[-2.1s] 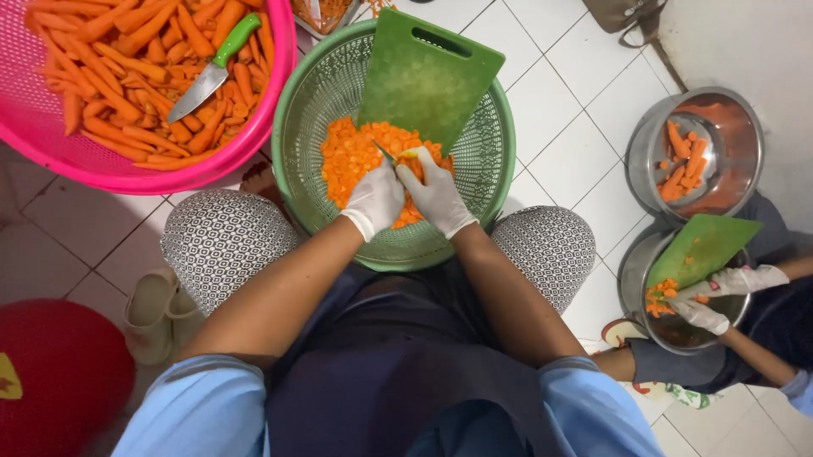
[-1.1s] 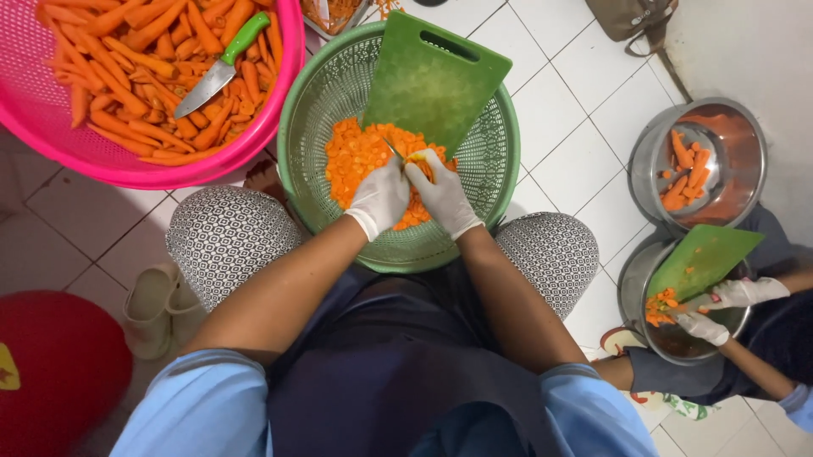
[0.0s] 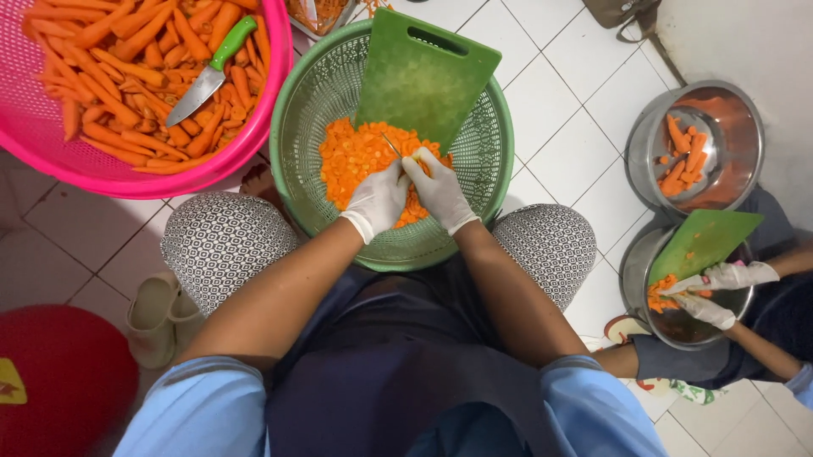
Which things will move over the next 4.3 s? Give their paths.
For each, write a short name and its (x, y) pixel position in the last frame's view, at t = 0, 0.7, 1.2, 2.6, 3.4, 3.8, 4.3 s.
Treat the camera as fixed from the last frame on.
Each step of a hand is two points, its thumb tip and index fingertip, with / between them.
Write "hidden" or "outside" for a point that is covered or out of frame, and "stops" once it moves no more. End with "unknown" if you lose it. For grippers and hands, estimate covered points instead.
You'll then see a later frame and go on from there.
left hand: (411, 176)/(406, 179) (406, 174)/(403, 175) (407, 180)/(400, 178) (410, 171)/(410, 166) (398, 174)/(397, 168) (402, 185)/(401, 174) (391, 187)/(392, 187)

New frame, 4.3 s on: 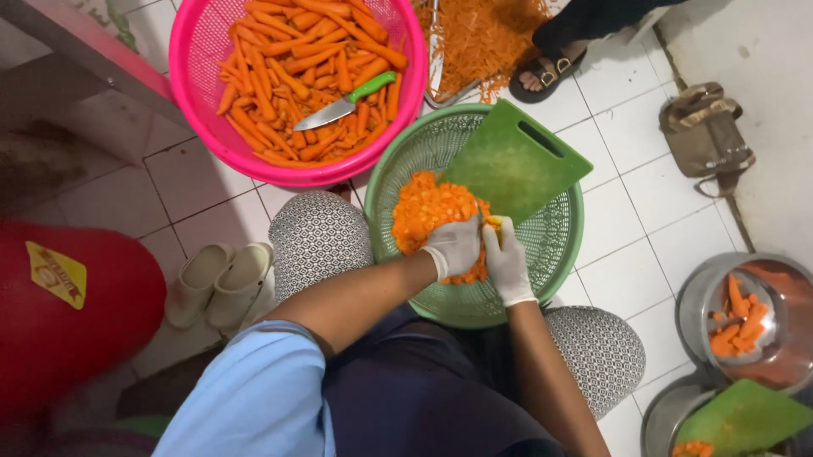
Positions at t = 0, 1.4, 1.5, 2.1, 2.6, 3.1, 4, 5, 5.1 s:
left hand: (467, 239)/(468, 239) (475, 240)/(475, 236) (474, 241)/(475, 238) (478, 238)/(469, 248) (474, 239)/(467, 246) (482, 238)/(477, 243) (487, 246)/(481, 250) (464, 228)/(460, 228) (444, 203)/(444, 190)
right hand: (485, 227)/(487, 222) (482, 226)/(484, 230) (483, 222)/(485, 228) (482, 226)/(483, 225) (483, 229)/(482, 230) (489, 224)/(487, 232) (495, 219)/(489, 243) (482, 235)/(483, 232) (481, 232)/(483, 226)

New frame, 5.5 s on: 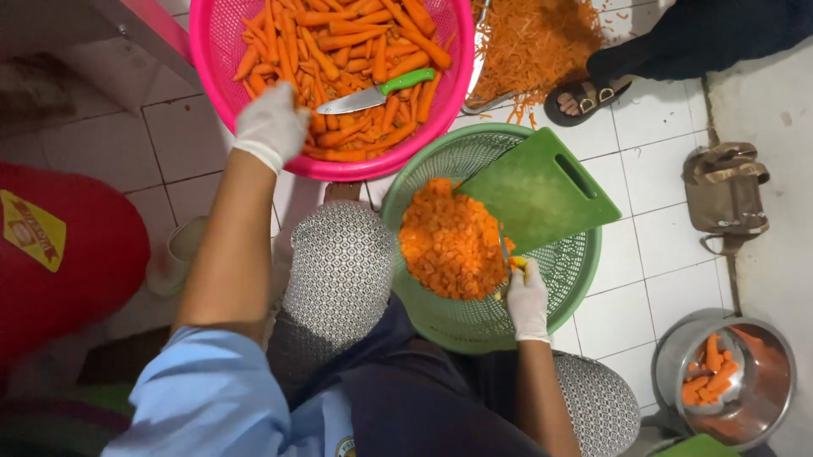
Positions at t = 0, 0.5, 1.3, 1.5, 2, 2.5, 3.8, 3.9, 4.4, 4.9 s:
small paring knife with pink handle: (506, 251) (488, 255) (484, 255) (494, 257) (606, 269) (573, 249) (559, 260) (551, 254) (527, 274) (524, 187)
peeled carrot: hidden hidden (291, 70) (305, 72) (559, 211) (547, 237) (538, 267) (529, 264) (515, 274) (522, 258)
left hand: (306, 114)/(290, 103) (304, 87)/(308, 78) (295, 98)/(296, 96) (317, 107)/(307, 101) (560, 228)/(547, 222) (561, 248)/(540, 241) (544, 276)/(523, 264) (551, 270)/(523, 272) (521, 290)/(497, 281) (517, 266)/(509, 261)
right hand: (516, 268)/(509, 262) (501, 269)/(497, 269) (492, 266)/(493, 275) (493, 269)/(497, 272) (614, 282)/(610, 241) (577, 271)/(582, 238) (536, 282)/(541, 265) (533, 289)/(538, 267) (512, 283)/(518, 267) (554, 142)/(529, 104)

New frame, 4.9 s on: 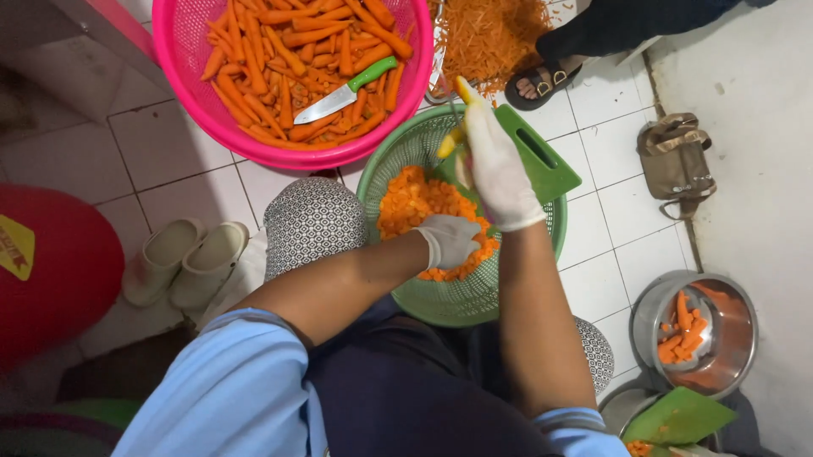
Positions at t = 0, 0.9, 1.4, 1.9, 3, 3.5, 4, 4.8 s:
small paring knife with pink handle: (462, 155) (514, 221) stops
peeled carrot: (480, 237) (493, 220) (498, 227) (490, 220) (500, 232) (492, 227) (489, 226) (497, 240)
left hand: (476, 244)/(469, 242) (503, 229)/(493, 223) (504, 237)/(490, 233) (497, 225)/(487, 224) (506, 243)/(499, 241) (498, 232)/(495, 229) (494, 233)/(490, 227) (497, 254)/(490, 245)
right hand: (479, 107)/(459, 81) (518, 240)/(525, 206) (514, 241)/(513, 220) (511, 242)/(518, 208) (515, 236)/(510, 227) (513, 241)/(519, 216) (510, 240)/(516, 218) (508, 234)/(505, 237)

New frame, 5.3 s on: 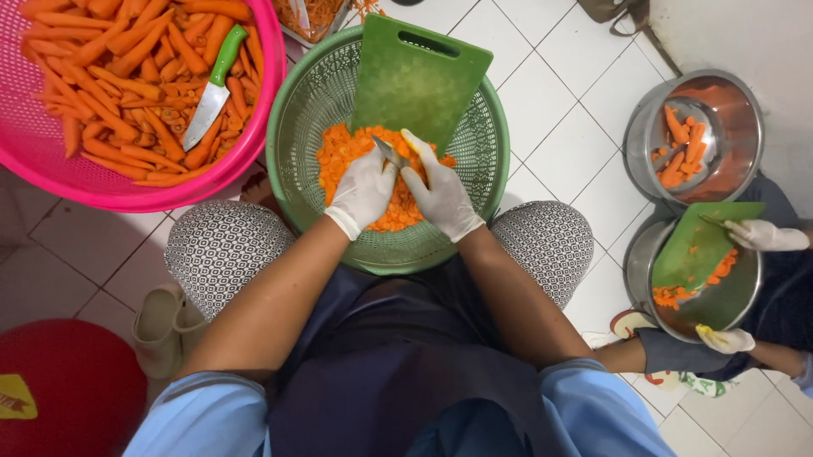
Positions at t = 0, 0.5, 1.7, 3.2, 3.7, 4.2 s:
peeled carrot: (387, 164) (392, 170) (399, 173) (403, 173) (400, 175) (392, 172)
left hand: (395, 163)/(394, 166) (399, 172)/(398, 166) (408, 180)/(409, 168) (412, 184)/(407, 181) (406, 177)/(407, 174) (395, 173)/(397, 176)
right hand: (405, 176)/(404, 132) (402, 173)/(406, 146) (400, 169)/(406, 161) (404, 163)/(413, 160) (400, 167)/(414, 164) (401, 174)/(405, 141)

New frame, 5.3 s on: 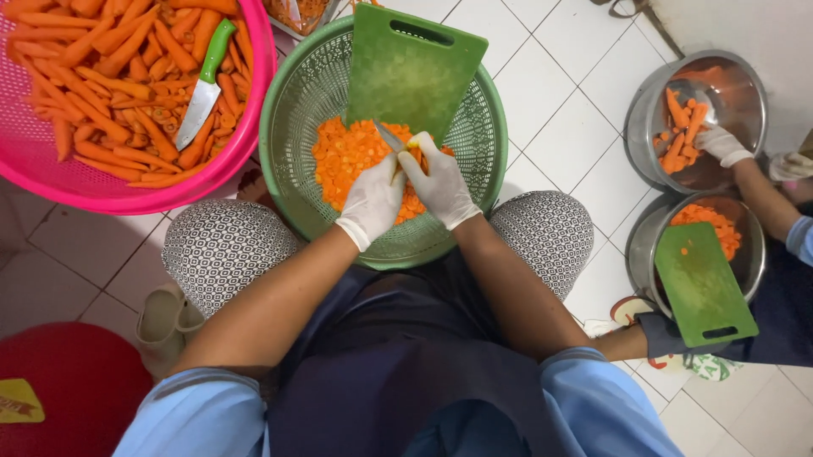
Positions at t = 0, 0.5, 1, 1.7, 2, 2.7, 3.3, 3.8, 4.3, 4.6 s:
left hand: (404, 174)/(403, 169) (393, 170)/(390, 170) (393, 167)/(395, 167) (396, 167)/(398, 162) (397, 165)/(399, 164) (408, 173)/(403, 168) (394, 167)/(392, 173) (414, 184)/(402, 178) (392, 160)/(395, 160) (398, 166)/(400, 156)
right hand: (399, 158)/(408, 152) (388, 171)/(397, 141) (393, 165)/(402, 148) (391, 165)/(400, 151) (395, 163)/(404, 143) (402, 156)/(409, 158) (395, 171)/(399, 140) (403, 163)/(407, 157) (397, 165)/(396, 129) (398, 159)/(402, 151)

